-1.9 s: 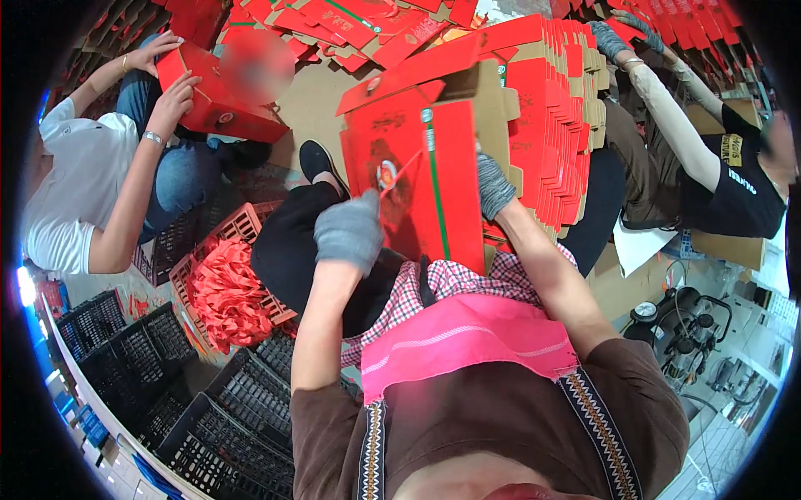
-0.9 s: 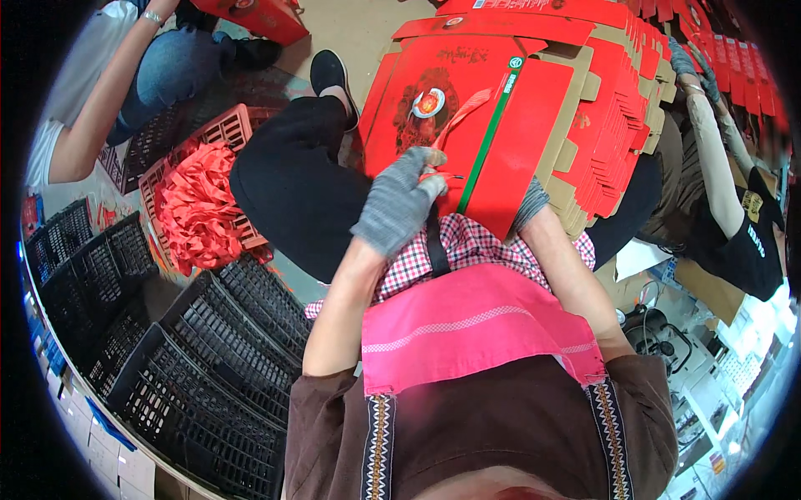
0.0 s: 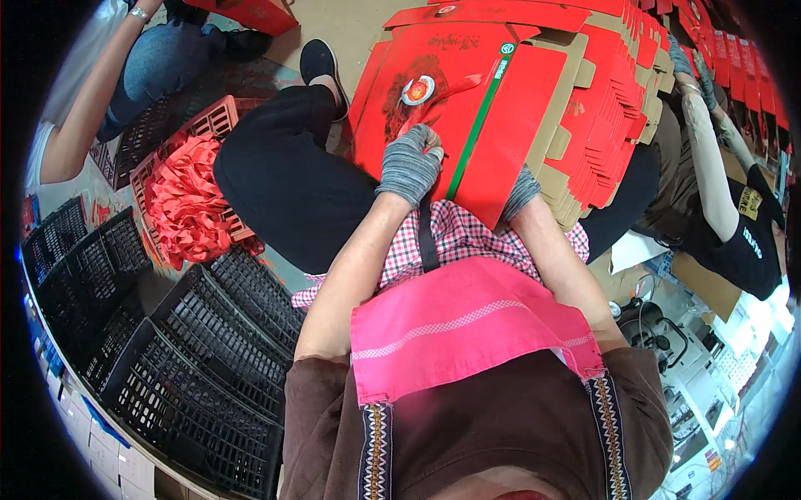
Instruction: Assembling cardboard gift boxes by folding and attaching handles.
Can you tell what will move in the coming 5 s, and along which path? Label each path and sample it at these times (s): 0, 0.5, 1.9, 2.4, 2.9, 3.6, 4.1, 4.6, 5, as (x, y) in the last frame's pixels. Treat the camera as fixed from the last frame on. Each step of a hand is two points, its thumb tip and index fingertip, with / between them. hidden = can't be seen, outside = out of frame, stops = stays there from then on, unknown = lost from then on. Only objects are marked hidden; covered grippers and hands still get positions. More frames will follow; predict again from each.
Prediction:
red flat cardboard gift box: (448, 106) (445, 107) (442, 107) (448, 109) (442, 106) (302, 104) (303, 96) outside hidden
red ribbon handle: (428, 106) (425, 106) (419, 105) (432, 111) (433, 111) (370, 58) (389, 39) outside hidden
left hand: (435, 149)/(434, 145) (438, 149)/(440, 145) (440, 161)/(440, 157) (442, 161)/(441, 153) (432, 175)/(435, 153) (370, 217)/(363, 196) (367, 238)/(356, 215) (422, 75)/(412, 35) unknown
right hand: (489, 135)/(465, 129) (489, 136)/(468, 129) (484, 147)/(463, 141) (483, 157)/(460, 149) (480, 152)/(454, 149) (394, 236)/(383, 209) (406, 255)/(395, 206) (524, 29)/(515, 4) (664, 71)/(662, 60)

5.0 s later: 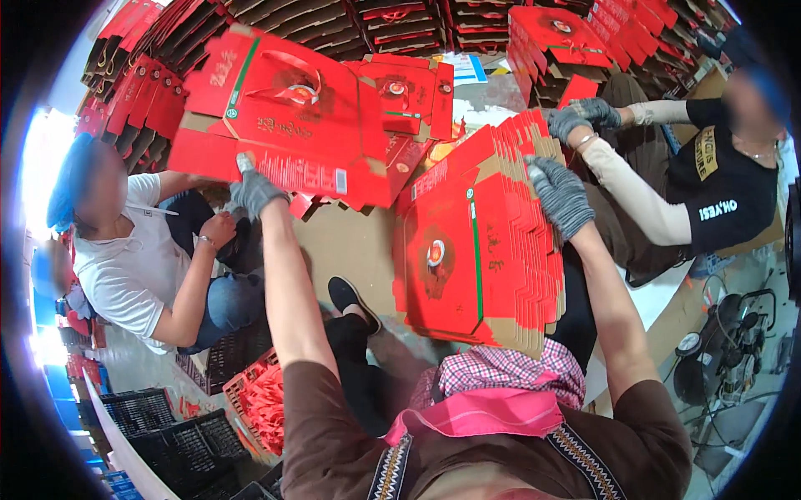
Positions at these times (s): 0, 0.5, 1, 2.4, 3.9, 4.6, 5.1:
red flat cardboard gift box: (288, 112) (350, 116) (350, 116) (350, 116) (350, 116) hidden hidden
red ribbon handle: (290, 77) (342, 102) (342, 102) hidden hidden hidden hidden
red flat cardboard gift box: (457, 250) (450, 248) (439, 267) (371, 357) (379, 343) (403, 326) (398, 325)
red ribbon handle: hidden hidden hidden hidden (229, 440) (394, 335) (395, 335)
left hand: (247, 157)/(244, 156) (439, 295)/(428, 282) (510, 359)/(483, 316) (303, 383)/(291, 377) (204, 430)/(190, 418) (435, 298)/(440, 300) (436, 293)/(437, 294)
right hand: (530, 169)/(526, 158) (482, 142)/(490, 120) (451, 151)/(460, 136) (471, 229)/(457, 231) (449, 247)/(425, 264) (477, 261)/(460, 272) (479, 275)/(461, 277)

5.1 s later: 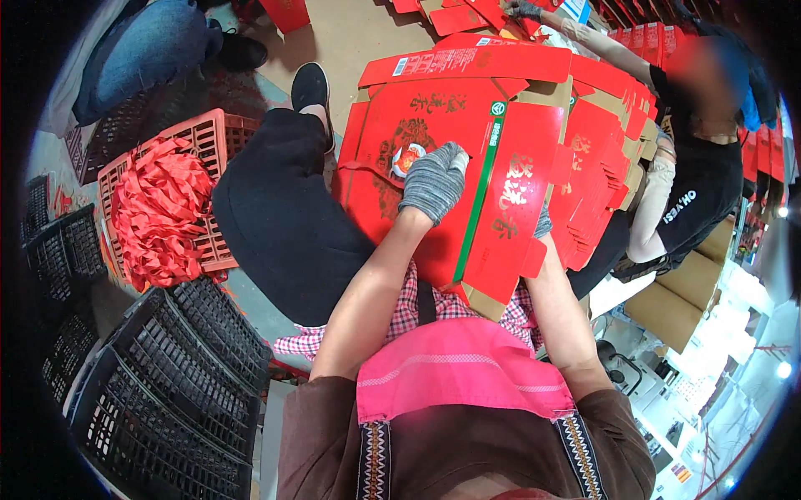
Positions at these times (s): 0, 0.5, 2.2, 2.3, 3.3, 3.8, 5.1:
red flat cardboard gift box: (453, 172) hidden hidden hidden hidden hidden (440, 158)
red ribbon handle: (373, 172) (380, 170) (377, 166) (377, 167) (376, 158) (376, 158) (433, 134)
left hand: (461, 156)/(458, 157) (467, 132)/(466, 135) (473, 139)/(465, 137) (473, 140)/(465, 138) (464, 123)/(451, 143) (465, 134)/(457, 137) (423, 133)/(421, 130)

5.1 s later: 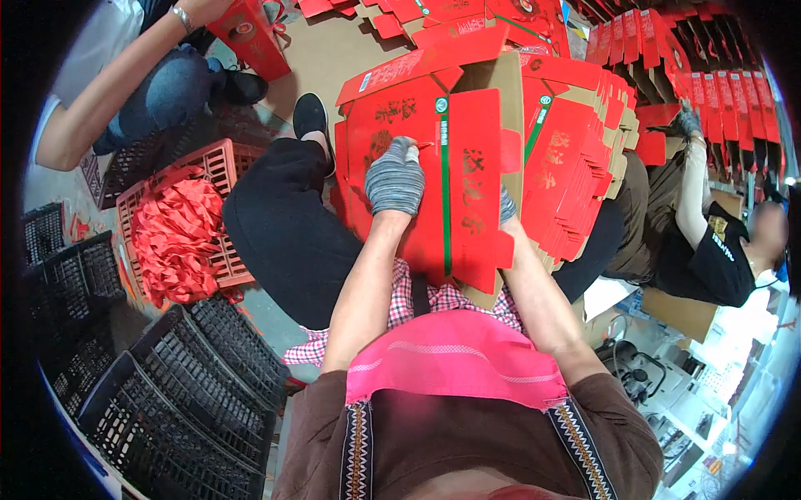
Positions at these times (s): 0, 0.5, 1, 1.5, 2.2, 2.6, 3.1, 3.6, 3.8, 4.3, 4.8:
red flat cardboard gift box: (428, 169) (346, 152) (434, 160) (453, 169) (453, 173) (445, 171) (450, 171) (442, 172) stops
red ribbon handle: (419, 147) (414, 160) (409, 174) (389, 208) (448, 221) (438, 196) (438, 182) (414, 174) stops
left hand: (409, 148)/(408, 145) (332, 173)/(342, 175) (401, 199)/(401, 199) (286, 319)/(282, 317) (400, 286)/(384, 278) (431, 253)/(433, 242) (426, 228)/(427, 227) (434, 220)/(433, 220) (432, 229)/(434, 225) (427, 221)/(431, 231) (434, 228)/(441, 221)
right hand: (459, 165)/(441, 160) (366, 211)/(364, 185) (460, 210)/(446, 207) (522, 169)/(505, 171) (522, 168)/(506, 166) (506, 182)/(491, 174) (525, 204)/(502, 195) (526, 192)/(491, 187) (482, 227)/(478, 202) (477, 235)/(478, 203) (475, 236)/(465, 213)

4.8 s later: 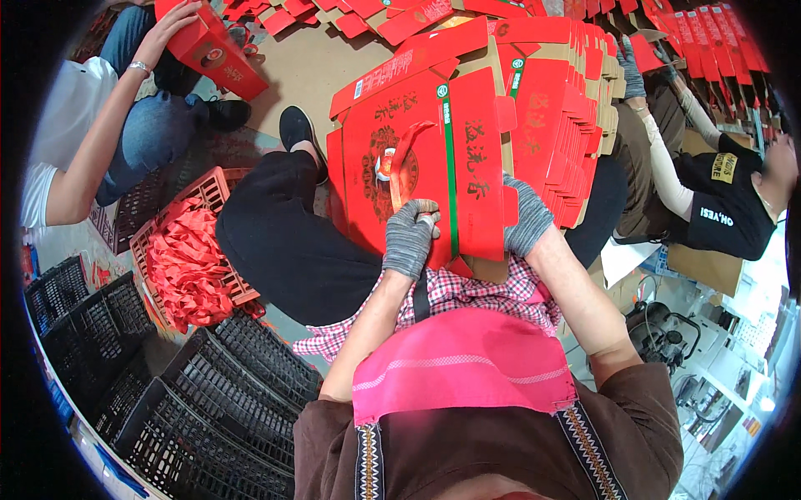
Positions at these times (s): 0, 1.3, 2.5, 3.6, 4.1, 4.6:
red flat cardboard gift box: (422, 160) (414, 157) (413, 153) (406, 151) (371, 134) outside
red ribbon handle: (398, 165) (387, 164) (389, 164) (364, 180) (348, 181) (366, 100)
left hand: (429, 215)/(435, 206) (432, 219)/(437, 212) (416, 220)/(419, 221) (405, 233)/(403, 223) (399, 238)/(388, 224) (81, 240)/(47, 213)
right hand: (464, 218)/(451, 196) (448, 229)/(440, 219) (428, 209)/(421, 212) (434, 203)/(416, 215) (406, 200)/(409, 180) unknown

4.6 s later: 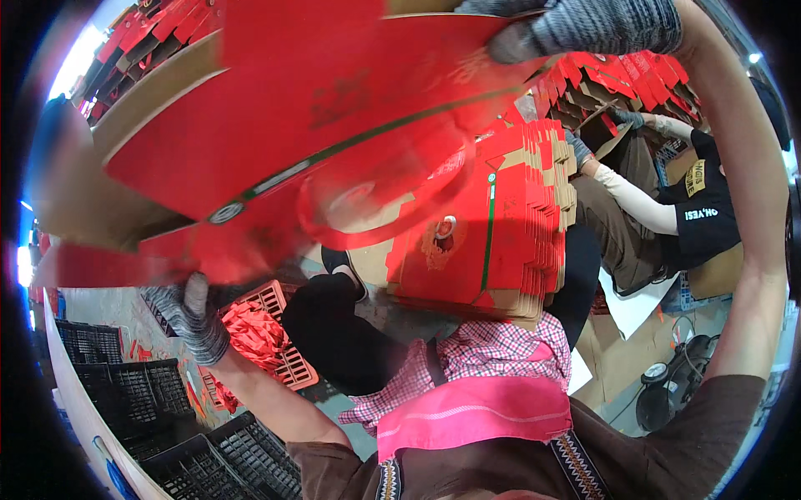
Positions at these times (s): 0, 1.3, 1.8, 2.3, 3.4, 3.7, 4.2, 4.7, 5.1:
red flat cardboard gift box: (300, 144) (359, 142) (359, 142) (359, 142) (359, 142) (359, 142) hidden hidden hidden
red ribbon handle: (382, 227) (355, 128) hidden hidden hidden hidden hidden hidden hidden
red flat cardboard gift box: (463, 237) (420, 267) (421, 272) (426, 265) (437, 263) (440, 262) (438, 263) (434, 258) (433, 259)
red ribbon handle: hidden hidden (196, 354) hidden (403, 262) (396, 260) stops
left hand: (195, 281)/(162, 256) (287, 344)/(283, 338) (174, 349)/(170, 347) (222, 292)/(221, 281) (454, 234)/(451, 237) stops
right hand: (473, 76)/(454, 74) (481, 217)/(483, 224) (491, 212)/(470, 212) (470, 242)/(462, 238) unknown

